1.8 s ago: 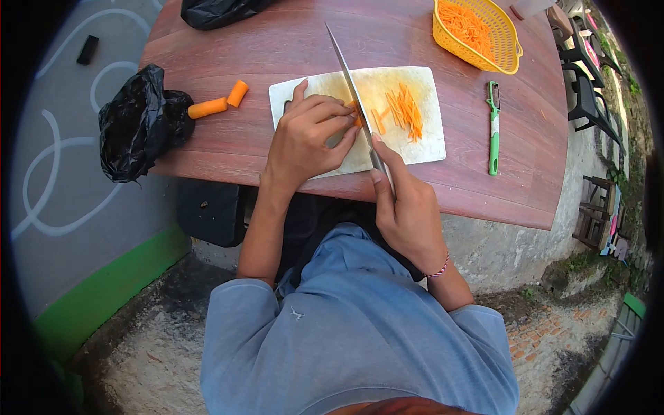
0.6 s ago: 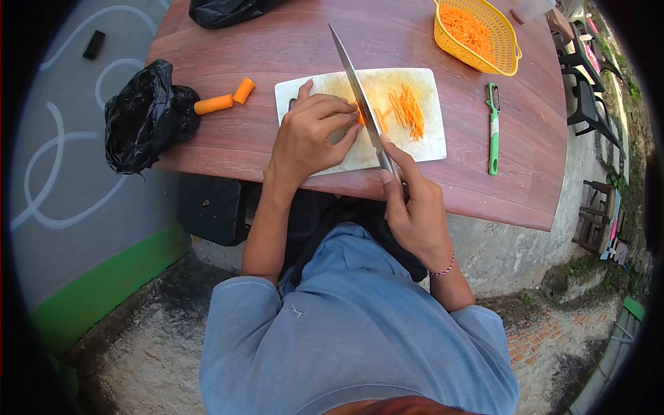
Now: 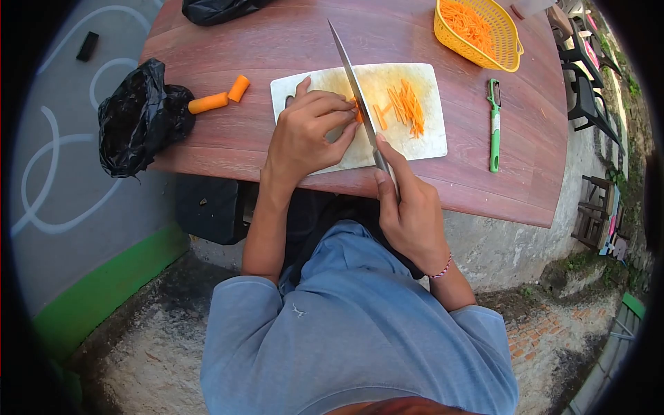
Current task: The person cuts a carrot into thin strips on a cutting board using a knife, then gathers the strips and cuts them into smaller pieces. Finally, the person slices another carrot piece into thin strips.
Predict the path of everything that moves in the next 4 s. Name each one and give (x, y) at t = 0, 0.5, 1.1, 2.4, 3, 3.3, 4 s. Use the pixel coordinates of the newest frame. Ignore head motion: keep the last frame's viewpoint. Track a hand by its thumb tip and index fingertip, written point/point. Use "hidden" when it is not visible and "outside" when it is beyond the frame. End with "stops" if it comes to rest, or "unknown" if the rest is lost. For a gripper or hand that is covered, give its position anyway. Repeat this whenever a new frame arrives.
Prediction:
large steel kitchen knife: (362, 107) (354, 90) (365, 104) (359, 107) (358, 104) (369, 107) (360, 108)
right hand: (380, 180)/(379, 137) (368, 150)/(366, 114) (380, 168)/(379, 127) (377, 177)/(377, 135) (377, 171)/(376, 131) (386, 175)/(386, 137) (378, 180)/(378, 140)

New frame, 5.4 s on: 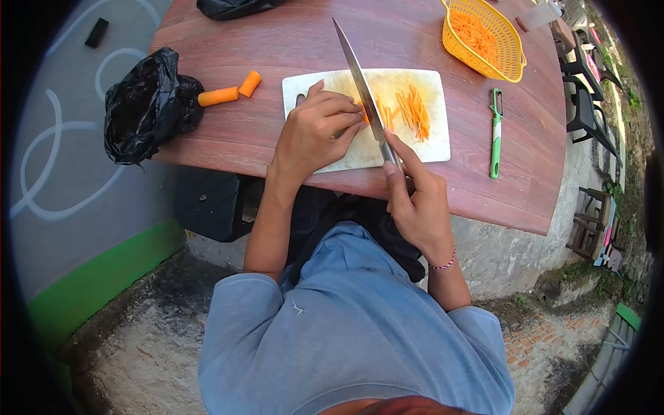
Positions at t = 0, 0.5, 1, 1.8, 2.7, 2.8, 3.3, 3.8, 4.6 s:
large steel kitchen knife: (370, 104) (368, 108) (363, 102) (372, 113) (379, 115) (375, 115) (361, 105) stops
orange carrot piece: (363, 113) (362, 113) (362, 112) (365, 114) (343, 110) (327, 116) (350, 107) stops
left hand: (359, 124)/(361, 117) (358, 124)/(360, 118) (358, 124)/(360, 118) (361, 124)/(361, 118) (348, 116)/(353, 107) (341, 115)/(342, 103) (349, 122)/(345, 112) (344, 122)/(348, 112) (344, 123)/(349, 112)
right hand: (386, 170)/(386, 132) (383, 176)/(383, 135) (377, 167)/(376, 133) (389, 177)/(388, 142) (394, 179)/(393, 144) (391, 179)/(391, 144) (377, 169)/(376, 132) (379, 164)/(376, 130) (376, 164)/(374, 135)

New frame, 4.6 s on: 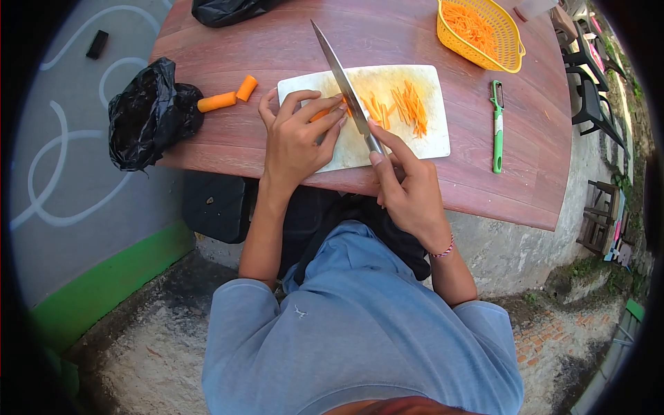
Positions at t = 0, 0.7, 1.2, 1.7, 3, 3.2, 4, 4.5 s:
large steel kitchen knife: (353, 101) (354, 100) (358, 104) (358, 105) (369, 111) (372, 107) (326, 109) (320, 109)
left hand: (339, 122)/(344, 111) (339, 122)/(344, 111) (340, 122)/(343, 111) (337, 122)/(343, 110) (340, 123)/(347, 110) (336, 122)/(343, 103) (363, 149)/(353, 114) (367, 156)/(360, 117)
right hand: (372, 162)/(369, 132) (375, 154)/(370, 124) (380, 159)/(373, 125) (382, 160)/(373, 126) (389, 175)/(385, 140) (390, 172)/(391, 128) (365, 182)/(364, 146) (358, 183)/(357, 150)

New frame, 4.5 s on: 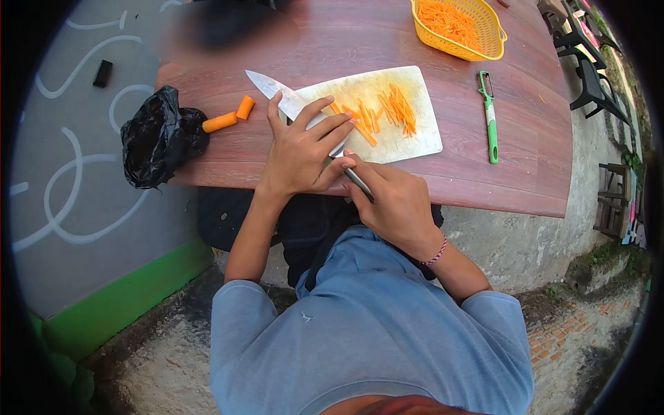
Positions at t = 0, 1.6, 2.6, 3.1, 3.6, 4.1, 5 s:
large steel kitchen knife: (308, 120) (407, 103) (393, 114) (399, 106) (384, 101) stops
orange carrot piece: (336, 110) (362, 118) (380, 112) stops
left hand: (357, 159)/(348, 124) (368, 143)/(366, 128) (384, 148)/(377, 118) (383, 145)/(377, 119) (380, 152)/(377, 126) (380, 148)/(377, 116) (382, 147)/(376, 118)
right hand: (351, 186)/(346, 154) (421, 178)/(429, 146) (412, 185)/(416, 156) (414, 175)/(420, 147) (401, 162)/(405, 138) stops

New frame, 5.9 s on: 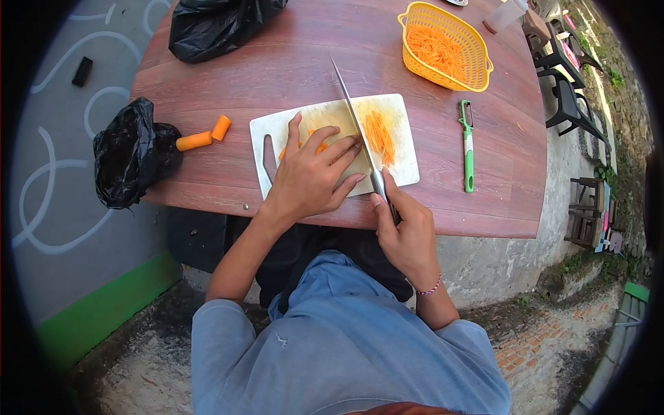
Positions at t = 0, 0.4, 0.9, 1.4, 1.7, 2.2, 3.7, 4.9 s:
large steel kitchen knife: (361, 134) (366, 130) (364, 135) (368, 146) (361, 123) (366, 114) (366, 129) (356, 129)
orange carrot slice: hidden hidden hidden hidden hidden hidden (326, 146) (350, 137)
left hand: (356, 177)/(355, 149) (358, 176)/(355, 147) (358, 175)/(355, 147) (359, 176)/(355, 147) (357, 175)/(354, 148) (355, 176)/(352, 149) (315, 148)/(324, 139) (343, 162)/(344, 147)
right hand: (374, 200)/(381, 172) (381, 194)/(386, 171) (378, 201)/(383, 177) (382, 215)/(386, 189) (377, 184)/(380, 162) (381, 175)/(383, 154) (383, 186)/(387, 160) (376, 185)/(375, 162)

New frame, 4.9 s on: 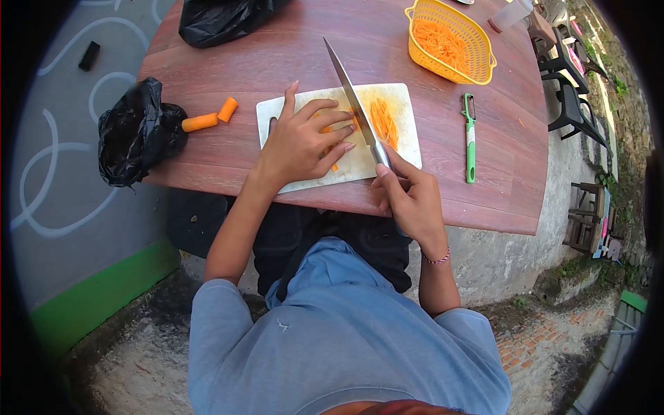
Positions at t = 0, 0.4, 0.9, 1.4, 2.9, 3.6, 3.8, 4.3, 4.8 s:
large steel kitchen knife: (361, 114) (360, 117) (362, 128) (354, 102) (355, 117) (364, 119) (359, 120) (357, 122) (349, 103)
right hand: (378, 169)/(379, 148) (378, 173)/(378, 152) (374, 189)/(379, 165) (367, 154)/(371, 137) (368, 172)/(374, 151) (377, 176)/(381, 156) (373, 179)/(376, 158) (370, 183)/(375, 163) (365, 155)/(369, 137)

